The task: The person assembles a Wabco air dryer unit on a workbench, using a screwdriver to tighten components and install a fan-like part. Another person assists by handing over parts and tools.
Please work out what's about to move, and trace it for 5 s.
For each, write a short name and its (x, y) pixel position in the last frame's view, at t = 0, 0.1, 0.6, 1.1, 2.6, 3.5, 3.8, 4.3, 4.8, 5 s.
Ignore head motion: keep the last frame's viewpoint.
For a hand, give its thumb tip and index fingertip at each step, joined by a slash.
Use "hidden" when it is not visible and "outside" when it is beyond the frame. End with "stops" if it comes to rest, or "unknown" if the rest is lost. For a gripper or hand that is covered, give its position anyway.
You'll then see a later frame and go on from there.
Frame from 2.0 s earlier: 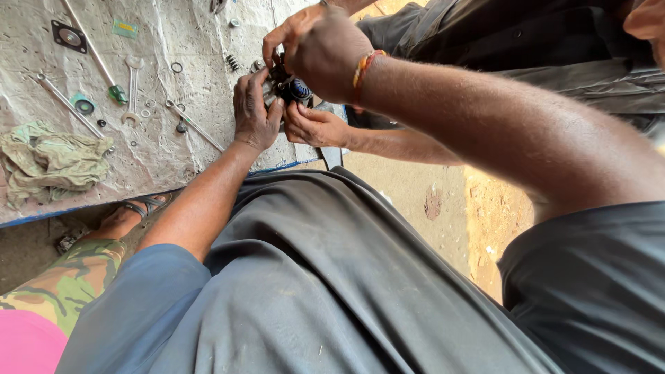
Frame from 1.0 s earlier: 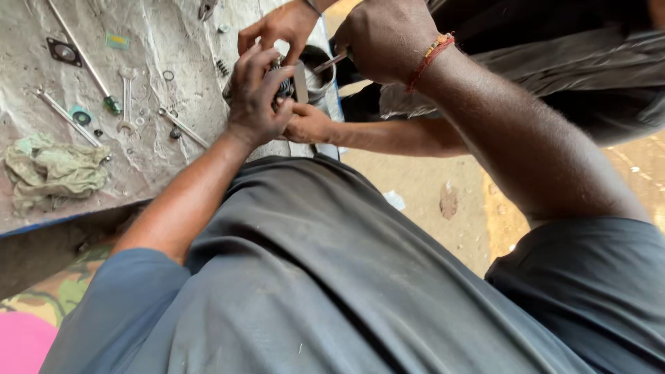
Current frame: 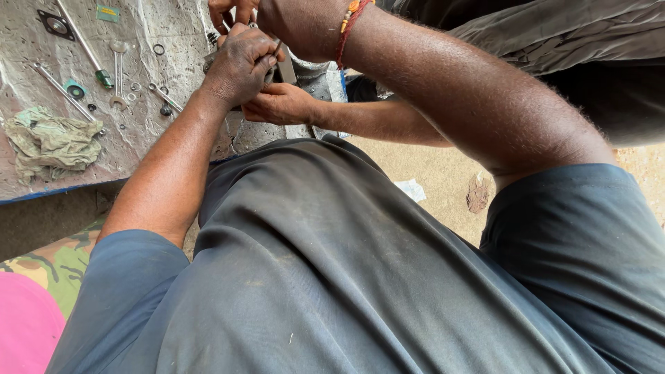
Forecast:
green-handled screwdriver: (255, 18) (254, 15) (274, 31) (298, 50) hidden (307, 64) (303, 63) (294, 62) (301, 49) (301, 52)
metal air dryer valve unit with blue finned cap: (268, 71) (269, 68) (266, 75) (244, 58) (254, 78) (257, 63) (256, 64) (254, 64) (253, 69) (252, 71)
left hand: (275, 56)/(278, 59) (276, 55)/(278, 57) (284, 64)/(286, 51) (290, 68)/(284, 60) (295, 82)/(293, 70) (300, 84)/(300, 58) (269, 49)/(267, 31) (294, 71)/(287, 61) (293, 69)/(291, 55) (292, 74)/(295, 50)
right hand: (289, 32)/(294, 26) (287, 35)/(297, 32) (293, 56)/(291, 49) (304, 51)/(313, 36) (298, 73)/(314, 55) (312, 61)/(326, 50) (275, 55)/(283, 38) (289, 44)/(307, 30) (305, 51)/(311, 17) (293, 41)/(309, 24)

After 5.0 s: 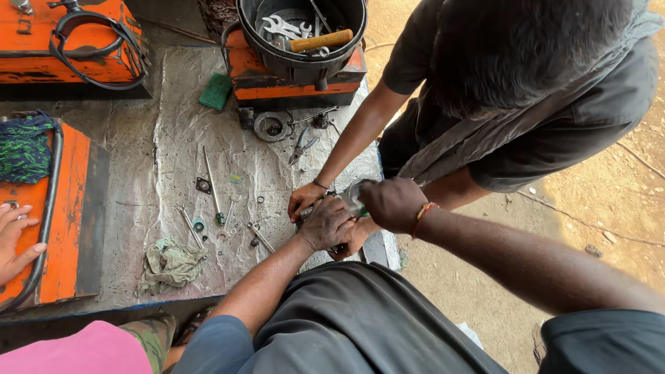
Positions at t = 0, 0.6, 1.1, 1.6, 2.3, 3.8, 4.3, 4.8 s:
green-handled screwdriver: (363, 211) (343, 208) (326, 205) hidden hidden (349, 186) (352, 183) (339, 180)
metal air dryer valve unit with blue finned cap: (324, 219) (324, 223) (312, 234) (312, 214) (314, 190) (324, 189) stops
left hand: (351, 224)/(356, 209) (354, 237)/(347, 205) (337, 234)/(334, 226) (319, 218)/(317, 206) (317, 220)/(309, 186) (330, 211)/(317, 178) (329, 211)/(317, 177) (324, 210)/(316, 182)
right hand: (359, 204)/(370, 196) (333, 208)/(331, 220) (325, 211)/(314, 209) (296, 207)/(286, 193) (353, 186)/(352, 184) (352, 181)/(355, 177) (352, 183)/(356, 182) (352, 180)/(347, 176)

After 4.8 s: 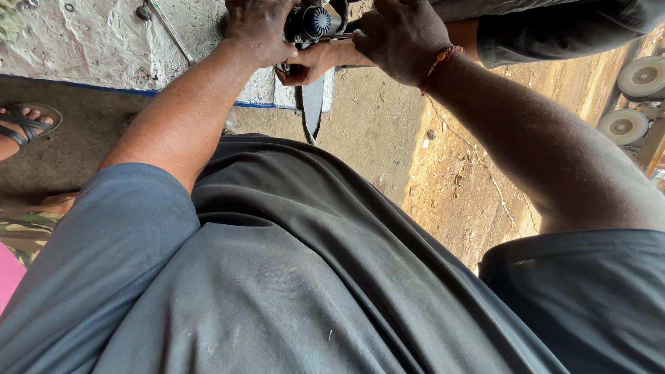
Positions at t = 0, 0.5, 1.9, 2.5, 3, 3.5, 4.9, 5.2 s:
green-handled screwdriver: (349, 36) (350, 45) (336, 40) (340, 34) (344, 28) hidden (332, 42) hidden
metal air dryer valve unit with blue finned cap: (308, 21) (313, 26) (329, 34) (365, 39) (438, 55) (553, 191) stops
left hand: (292, 56)/(294, 1) (296, 61)/(297, 7) (298, 43)/(285, 40) (315, 43)/(299, 29) (341, 22)/outside (369, 42)/(365, 26) (349, 56)/(347, 30) (308, 59)/(351, 21)
right hand: (369, 47)/(365, 37) (362, 62)/(364, 51) (362, 53)/(349, 37) (347, 33)/(345, 26) (354, 36)/(362, 17) (360, 30)/outside (350, 25)/(368, 18) (322, 39)/outside

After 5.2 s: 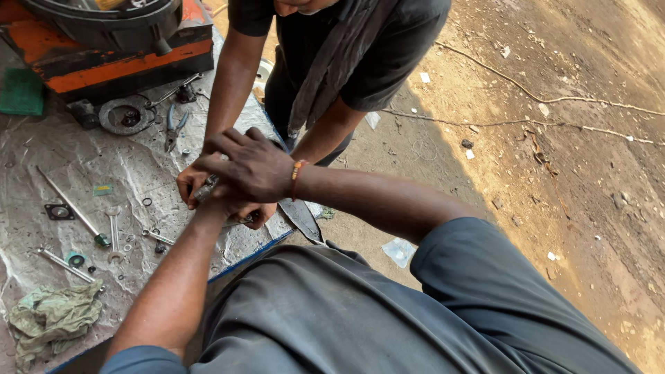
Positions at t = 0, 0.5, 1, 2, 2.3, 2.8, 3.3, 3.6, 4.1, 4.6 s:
metal air dryer valve unit with blue finned cap: (211, 192) (211, 192) (211, 192) (211, 192) (211, 192) (211, 192) (211, 192) (211, 192) (211, 192) (198, 216)
left hand: (264, 201)/(265, 162) (250, 195)/(235, 164) (251, 197)/(228, 162) (244, 190)/(213, 166) (260, 182)/(232, 157) (241, 201)/(232, 193) (22, 336)/outside (54, 306)/(29, 254) (227, 277)/(203, 255) (226, 225)/(206, 213)
right hand: (219, 199)/(203, 168) (193, 217)/(175, 175) (189, 226)/(178, 195) (198, 241)/(184, 203) (191, 230)/(182, 192) (157, 256)/(149, 216) (176, 288)/(139, 276) (203, 280)/(180, 266) (210, 326)/(189, 304) (171, 320)/(131, 283)

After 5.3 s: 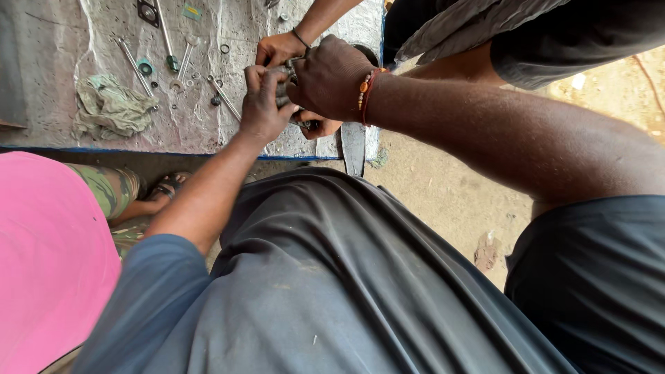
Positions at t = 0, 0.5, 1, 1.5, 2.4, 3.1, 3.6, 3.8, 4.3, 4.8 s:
green-handled screwdriver: hidden (327, 96) (331, 91) (336, 86) hidden hidden hidden hidden hidden (308, 72)
metal air dryer valve unit with blue finned cap: (291, 91) (304, 72) (314, 78) (307, 92) (287, 108) (297, 102) (304, 98) (298, 95) (280, 99) (275, 100)
left hand: (296, 107)/(283, 85) (301, 94)/(285, 71) (288, 88)/(268, 60) (311, 120)/(297, 81) (317, 117)/(302, 83) (321, 82)/(320, 65) (320, 71)/(316, 67) (318, 67)/(315, 64) (301, 72)/(298, 59) (322, 74)/(313, 68)
right hand: (315, 126)/(325, 91) (334, 99)/(332, 89) (362, 102)/(356, 97) (353, 85)/(354, 82) (321, 105)/(325, 97) (326, 77)/(339, 57) (309, 76)/(330, 49) (314, 78)/(314, 44) (294, 76)/(307, 53) (314, 77)/(311, 53)

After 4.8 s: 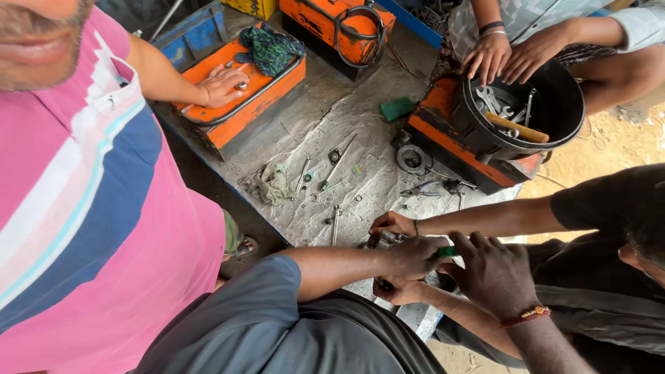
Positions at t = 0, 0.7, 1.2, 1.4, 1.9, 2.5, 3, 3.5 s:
green-handled screwdriver: (444, 252) (463, 249) (461, 246) (441, 264) hidden hidden hidden hidden
left hand: (448, 261)/(442, 252) (457, 264)/(461, 255) (451, 266)/(448, 258) (441, 273)/(438, 264) (453, 281)/(457, 263) (439, 277)/(457, 250) (428, 320)/(452, 284) (453, 324)/(470, 289)
right hand: (452, 259)/(460, 247) (464, 264)/(476, 238) (461, 259)/(479, 276) (454, 262)/(464, 254) (435, 259)/(451, 231) (431, 244)/(457, 217) (423, 265)/(447, 238) (430, 260)/(454, 237)

